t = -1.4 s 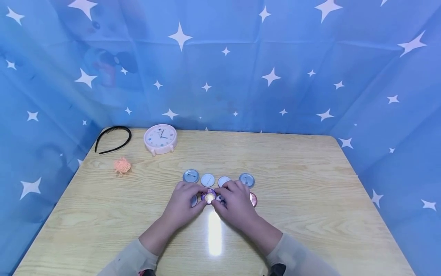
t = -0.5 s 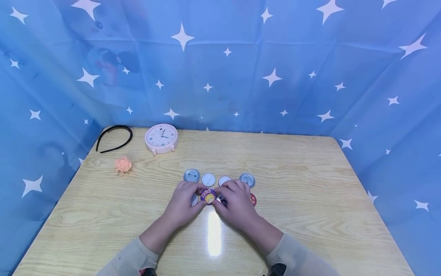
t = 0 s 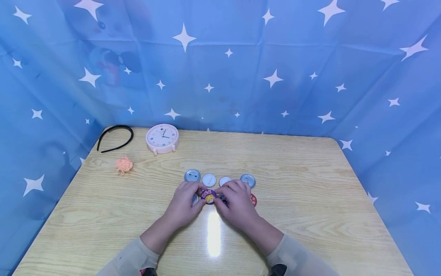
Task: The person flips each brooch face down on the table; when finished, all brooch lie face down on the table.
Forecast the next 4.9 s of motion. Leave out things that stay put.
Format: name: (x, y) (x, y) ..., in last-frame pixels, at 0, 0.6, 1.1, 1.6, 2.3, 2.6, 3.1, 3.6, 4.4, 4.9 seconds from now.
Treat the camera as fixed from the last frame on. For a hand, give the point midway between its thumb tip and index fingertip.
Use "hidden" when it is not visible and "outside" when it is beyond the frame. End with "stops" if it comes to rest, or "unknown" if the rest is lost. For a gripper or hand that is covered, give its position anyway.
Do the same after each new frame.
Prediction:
left hand: (212, 196) (211, 193) (212, 195) (213, 199) (215, 199) (216, 200) (215, 199) (211, 205) (213, 203) (222, 204)
right hand: (220, 197) (220, 196) (222, 196) (219, 199) (220, 199) (218, 200) (219, 197) (217, 202) (223, 201) (237, 203)

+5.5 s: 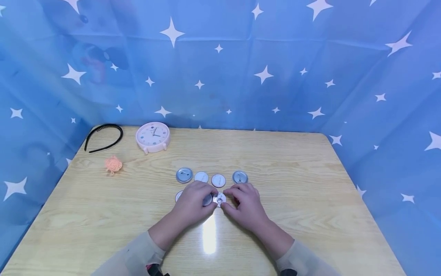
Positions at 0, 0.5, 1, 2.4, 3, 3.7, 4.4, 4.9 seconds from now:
left hand: (223, 199) (222, 200) (224, 199) (224, 200) (224, 201) (223, 202) (229, 205) (247, 202)
right hand: (228, 200) (228, 200) (228, 200) (231, 200) (232, 202) (233, 202) (253, 198) (254, 198)

